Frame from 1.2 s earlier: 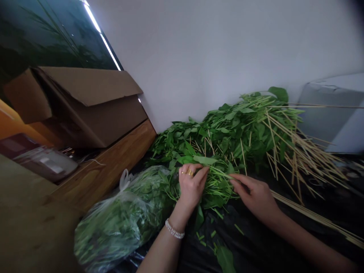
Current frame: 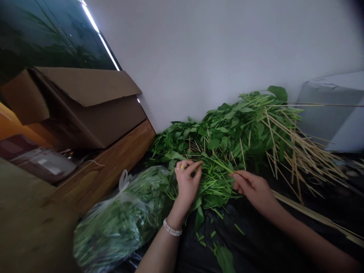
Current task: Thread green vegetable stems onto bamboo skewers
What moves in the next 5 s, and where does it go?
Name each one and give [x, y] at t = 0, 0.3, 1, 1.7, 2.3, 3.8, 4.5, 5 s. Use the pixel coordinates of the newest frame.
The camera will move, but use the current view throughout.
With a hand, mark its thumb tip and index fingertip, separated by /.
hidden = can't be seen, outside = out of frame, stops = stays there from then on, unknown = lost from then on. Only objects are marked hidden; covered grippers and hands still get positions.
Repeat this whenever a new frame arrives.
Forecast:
leafy green stems: [216, 162] [218, 168] [222, 173] hidden hidden hidden hidden hidden
leafy green stems: hidden hidden hidden hidden [177, 191] [219, 160] [215, 169] [215, 164]
left hand: [196, 165]/[198, 161] [209, 175]/[212, 171] [222, 184]/[226, 180] [213, 176]/[218, 170] [176, 189]/[180, 190] [204, 170]/[206, 166] [210, 174]/[214, 171] [193, 165]/[197, 165]
right hand: [234, 175]/[230, 177] [234, 179]/[229, 177] [228, 187]/[225, 188] [223, 194]/[216, 193] [216, 222]/[213, 218] [230, 176]/[229, 181] [229, 182]/[225, 182] [231, 180]/[231, 185]

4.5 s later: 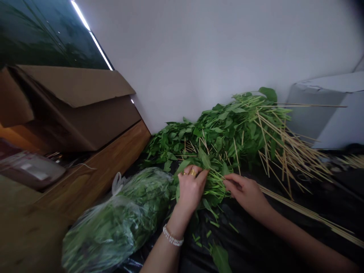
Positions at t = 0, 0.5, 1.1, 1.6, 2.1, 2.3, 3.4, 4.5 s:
bamboo skewer threaded with greens: hidden hidden hidden [168, 152] [168, 152] [168, 152] [168, 152] [143, 130]
left hand: [205, 174]/[209, 171] [188, 166]/[192, 166] [197, 173]/[203, 170] [150, 166]/[152, 160] [146, 158]/[148, 157] [157, 159]/[159, 157] [172, 153]/[174, 154] [152, 128]/[153, 125]
right hand: [224, 182]/[220, 182] [226, 180]/[226, 184] [226, 182]/[222, 177] [229, 192]/[218, 188] stops

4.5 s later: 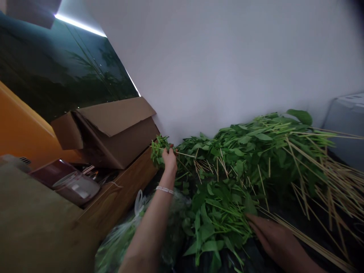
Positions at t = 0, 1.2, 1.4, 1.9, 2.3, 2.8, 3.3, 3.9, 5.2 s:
bamboo skewer threaded with greens: [163, 150] [188, 149] stops
leafy green stems: hidden hidden [178, 176] [158, 162] [157, 146] [229, 177] [225, 186] [232, 199] [240, 204]
left hand: [171, 148]/[173, 145] [188, 162]/[189, 162] [183, 176]/[181, 173] [160, 159]/[161, 157] [167, 156]/[173, 149] [241, 214]/[252, 198] [214, 206]/[218, 199] [230, 204]/[233, 200] [237, 206]/[235, 204]

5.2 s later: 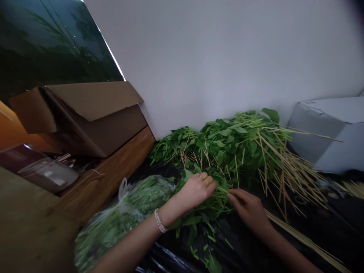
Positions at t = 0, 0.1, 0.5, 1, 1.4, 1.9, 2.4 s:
leafy green sprig: hidden hidden hidden [186, 162] [194, 170] [214, 179] [217, 181]
left hand: [213, 188]/[212, 187] [213, 189]/[209, 188] [211, 192]/[208, 191] [186, 153]/[189, 154] [225, 197]/[230, 192] [221, 196]/[219, 197] [225, 198]/[221, 199]
right hand: [228, 196]/[224, 194] [227, 198]/[221, 195] [228, 199]/[222, 196] [230, 191]/[229, 198] [227, 196]/[228, 206] [230, 201]/[229, 209] [232, 191]/[233, 201]

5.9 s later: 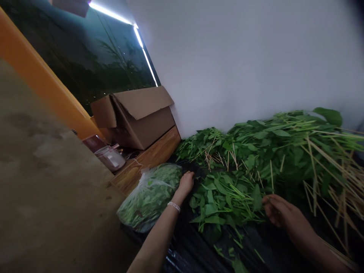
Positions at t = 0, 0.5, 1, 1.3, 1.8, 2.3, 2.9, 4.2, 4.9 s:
small green leaf scrap: [193, 177] [154, 186] hidden hidden hidden hidden hidden hidden hidden
large green leaf: [238, 265] [238, 265] [238, 265] [238, 265] [238, 265] [238, 265] [238, 265] outside hidden
left hand: [193, 179]/[197, 176] [152, 187]/[159, 182] [205, 207]/[195, 193] [204, 191]/[205, 185] [196, 176]/[201, 179] [197, 176]/[202, 179] [198, 176]/[202, 179] [200, 177]/[202, 180] [204, 187]/[210, 188]

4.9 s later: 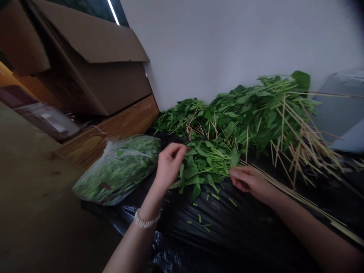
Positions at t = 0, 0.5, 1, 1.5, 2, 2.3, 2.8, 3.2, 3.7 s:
left hand: [184, 149]/[190, 151] [217, 197]/[218, 199] [229, 203]/[231, 202] [204, 230]/[203, 223] [182, 217]/[191, 207] [205, 162]/[205, 149] [198, 163]/[200, 151] [187, 164]/[190, 152] [186, 162]/[188, 153]
right hand: [229, 171]/[235, 185] [224, 177]/[226, 185] [224, 178]/[226, 184] [222, 183]/[223, 187] [234, 176]/[232, 179] [293, 142]/[284, 144] [276, 193]/[268, 187] [272, 198]/[259, 191] [290, 187]/[278, 184]

